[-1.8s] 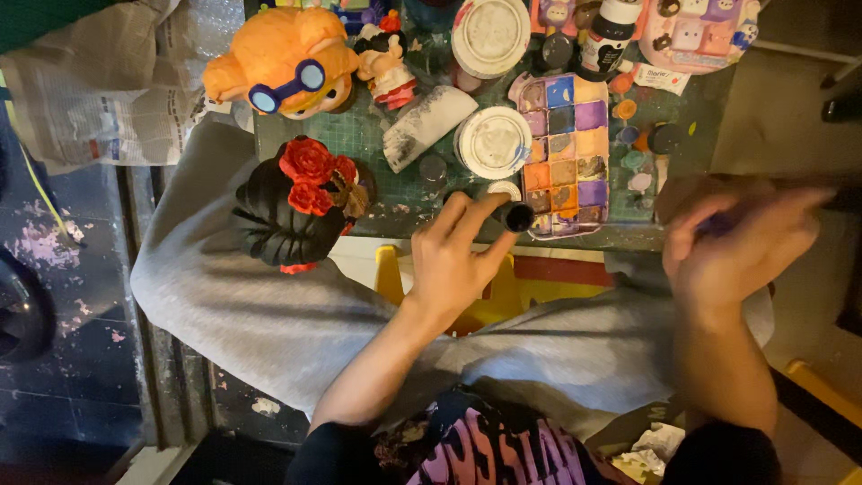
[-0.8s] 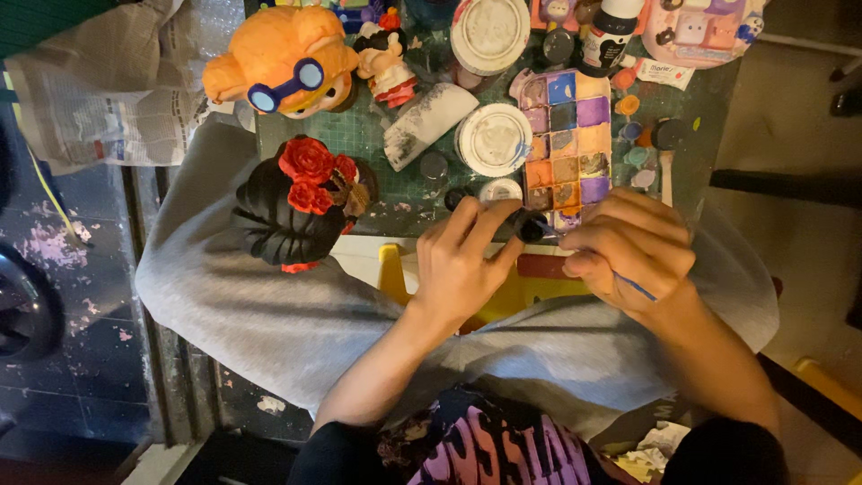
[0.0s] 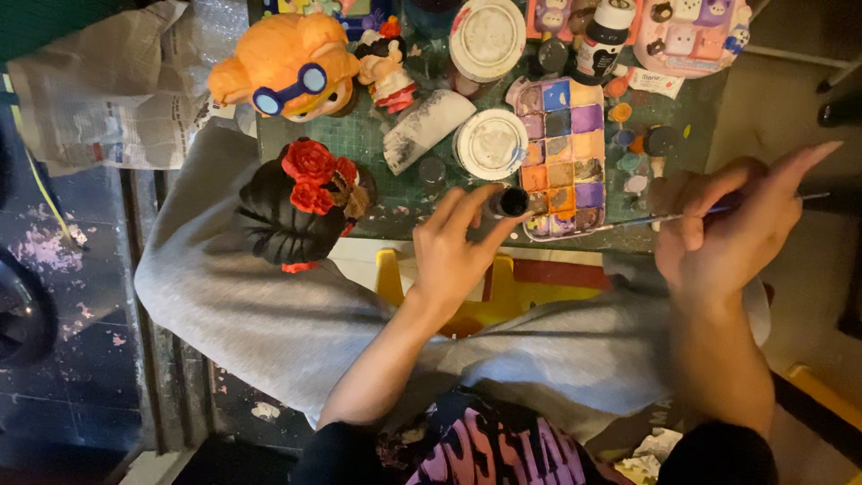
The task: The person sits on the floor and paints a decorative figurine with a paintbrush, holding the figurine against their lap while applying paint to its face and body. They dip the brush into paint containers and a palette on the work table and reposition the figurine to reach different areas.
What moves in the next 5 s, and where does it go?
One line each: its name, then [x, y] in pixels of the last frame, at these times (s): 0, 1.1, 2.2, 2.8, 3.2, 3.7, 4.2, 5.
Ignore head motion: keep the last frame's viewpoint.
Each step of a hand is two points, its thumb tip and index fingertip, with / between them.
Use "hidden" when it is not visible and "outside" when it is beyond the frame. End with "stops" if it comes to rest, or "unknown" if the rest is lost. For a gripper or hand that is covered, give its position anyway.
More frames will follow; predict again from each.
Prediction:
thin blue paintbrush: [700, 213] [642, 222] [705, 233] [677, 210] [659, 196] [660, 205] [657, 209] [647, 204]
left hand: [516, 216]/[496, 184] [514, 217]/[496, 186] [518, 215]/[495, 184] [505, 253]/[471, 207] [531, 210]/[493, 173] [521, 208]/[498, 179] stops
right hand: [802, 177]/[717, 182] [680, 197]/[639, 218] [773, 191]/[703, 238] [782, 169]/[711, 210] [715, 165]/[651, 200] [701, 179]/[650, 206] [688, 181]/[654, 210] [655, 175]/[643, 192]

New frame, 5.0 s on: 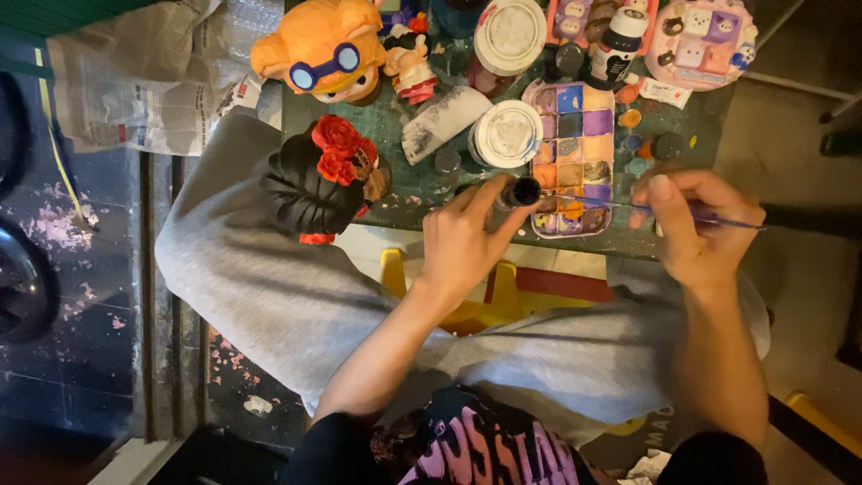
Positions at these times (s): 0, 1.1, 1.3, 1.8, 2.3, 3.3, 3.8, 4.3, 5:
black-haired doll figurine with red roses: [325, 181] [325, 181] [325, 181] [325, 181] [272, 229] [346, 455] [350, 454] [372, 434] [466, 427]
thin blue paintbrush: [652, 210] [712, 251] [710, 243] [684, 266] [587, 322] outside outside outside [663, 424]
left hand: [527, 208]/[506, 176] [512, 234]/[486, 201] [456, 297]/[429, 257] [384, 210]/[299, 104] [286, 215]/[273, 159] [399, 374]/[415, 276] [403, 374]/[421, 284] [418, 362]/[438, 284] [417, 330]/[465, 269]
right hand: [661, 182]/[649, 199] [726, 236]/[718, 221] [737, 224]/[720, 222] [672, 269]/[652, 256] [617, 341]/[596, 316] outside/[533, 457] outside/[540, 466] outside/[552, 451] [702, 483]/[678, 436]

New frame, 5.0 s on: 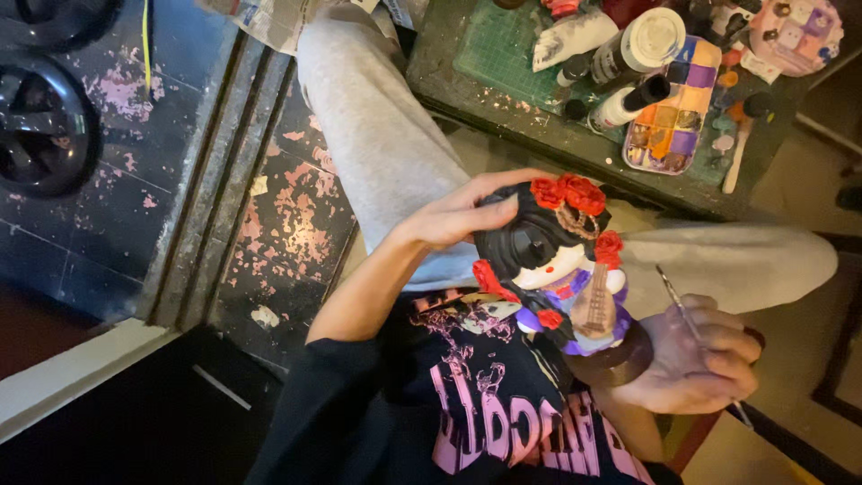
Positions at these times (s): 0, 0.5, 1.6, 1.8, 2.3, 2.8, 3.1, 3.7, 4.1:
black-haired doll figurine with red roses: [563, 273] [555, 273] [566, 258] [555, 252] [558, 243] stops
thin blue paintbrush: [702, 345] [756, 376] [681, 348] [684, 348] [688, 349] [689, 342] [689, 344] [683, 351] [684, 352]
left hand: [513, 208]/[550, 183] [530, 225]/[556, 201] [591, 226]/[598, 204] [607, 225]/[604, 198] [625, 225]/[613, 202] [628, 225]/[593, 216] [632, 224]/[596, 212] [632, 226]/[583, 229] [629, 223]/[577, 227]
right hand: [732, 394]/[714, 357] [806, 435]/[743, 372] [675, 375]/[667, 336] [677, 365]/[665, 338] [660, 341]/[658, 320] [667, 341]/[664, 311] [659, 332]/[659, 312] [653, 334]/[653, 315] [646, 335]/[645, 316]

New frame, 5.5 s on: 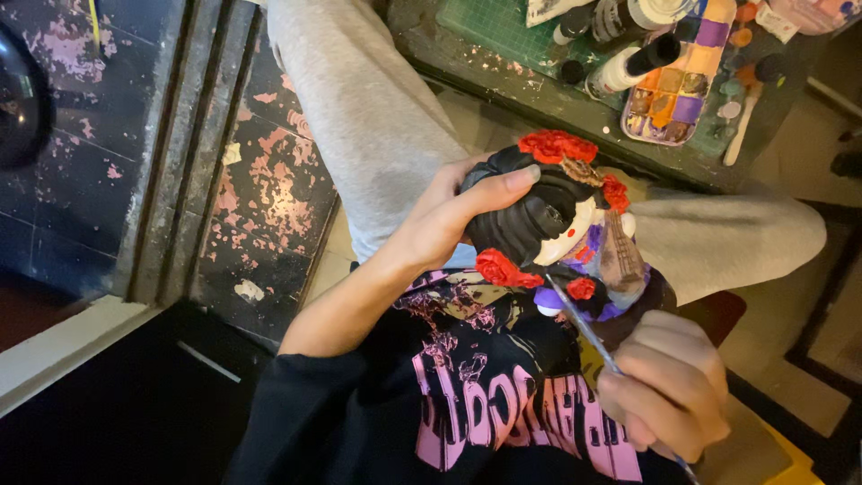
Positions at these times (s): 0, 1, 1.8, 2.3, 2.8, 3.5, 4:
black-haired doll figurine with red roses: [568, 234] [570, 234] [569, 199] [570, 213] [568, 224] stops
thin blue paintbrush: [620, 377] [624, 367] [648, 374] [715, 339] [687, 343] [687, 333] [684, 332]
left hand: [518, 178]/[538, 183] [519, 181]/[538, 178] [479, 220]/[484, 158] [471, 203]/[502, 173] [487, 185]/[516, 180] stops
right hand: [625, 418]/[614, 370] [616, 378]/[627, 357] [670, 447]/[652, 363] [799, 445]/[729, 358] [698, 375]/[670, 324] [708, 366]/[669, 311] [686, 356]/[659, 301]

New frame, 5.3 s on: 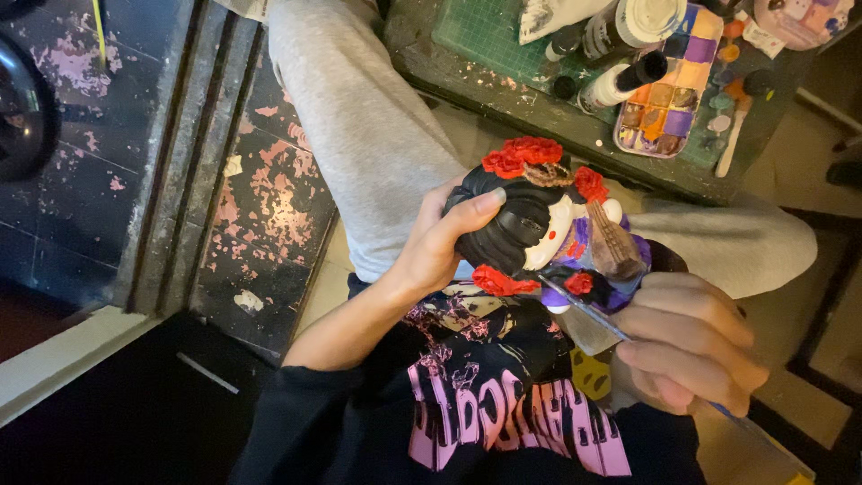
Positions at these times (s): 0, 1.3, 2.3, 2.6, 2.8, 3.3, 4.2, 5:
black-haired doll figurine with red roses: [560, 233] [560, 233] [558, 233] [558, 232] [557, 233] [557, 232] [527, 227] [520, 208]
thin blue paintbrush: [660, 366] [659, 366] [659, 361] [659, 363] [658, 363] [653, 361] [768, 132] [711, 97]
left hand: [488, 199]/[513, 189] [488, 199]/[514, 189] [487, 200]/[512, 188] [487, 200]/[510, 188] [487, 201]/[510, 191] [487, 200]/[510, 187] [462, 195]/[483, 193] [464, 181]/[480, 171]
right hand: [663, 388]/[636, 336] [667, 397]/[634, 336] [657, 392]/[626, 331] [658, 381]/[623, 331] [657, 385]/[626, 335] [654, 389]/[621, 331] [783, 122]/[753, 125] [704, 80]/[700, 96]

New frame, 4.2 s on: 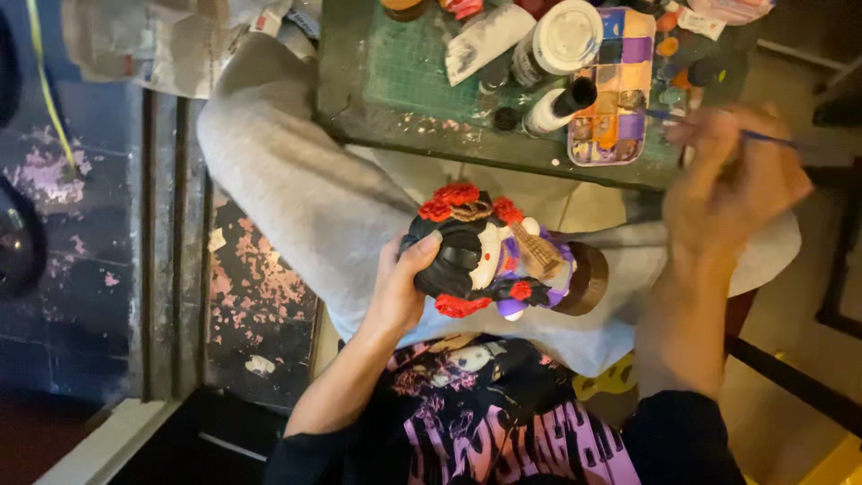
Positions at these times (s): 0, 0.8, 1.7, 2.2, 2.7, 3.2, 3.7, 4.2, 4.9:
black-haired doll figurine with red roses: [504, 257] [493, 240] [492, 238] [491, 237] [491, 236] [490, 235] [488, 233] [511, 236] [513, 234]
thin blue paintbrush: [721, 128] [655, 102] [653, 96] [653, 90] [645, 84] [642, 85] [707, 99] [637, 307] [621, 341]
left hand: [430, 241]/[454, 230] [430, 226]/[447, 208] [427, 225]/[444, 206] [424, 224]/[441, 204] [423, 223]/[442, 206] [423, 224]/[439, 206] [420, 219]/[441, 204] [441, 219]/[464, 211] [447, 226]/[468, 202]
right hand: [732, 118]/[705, 122] [643, 86]/[644, 102] [640, 86]/[645, 96] [644, 85]/[647, 97] [633, 81]/[644, 92] [628, 84]/[634, 91] [703, 93]/[694, 103] [622, 311]/[626, 292] [641, 381]/[599, 326]

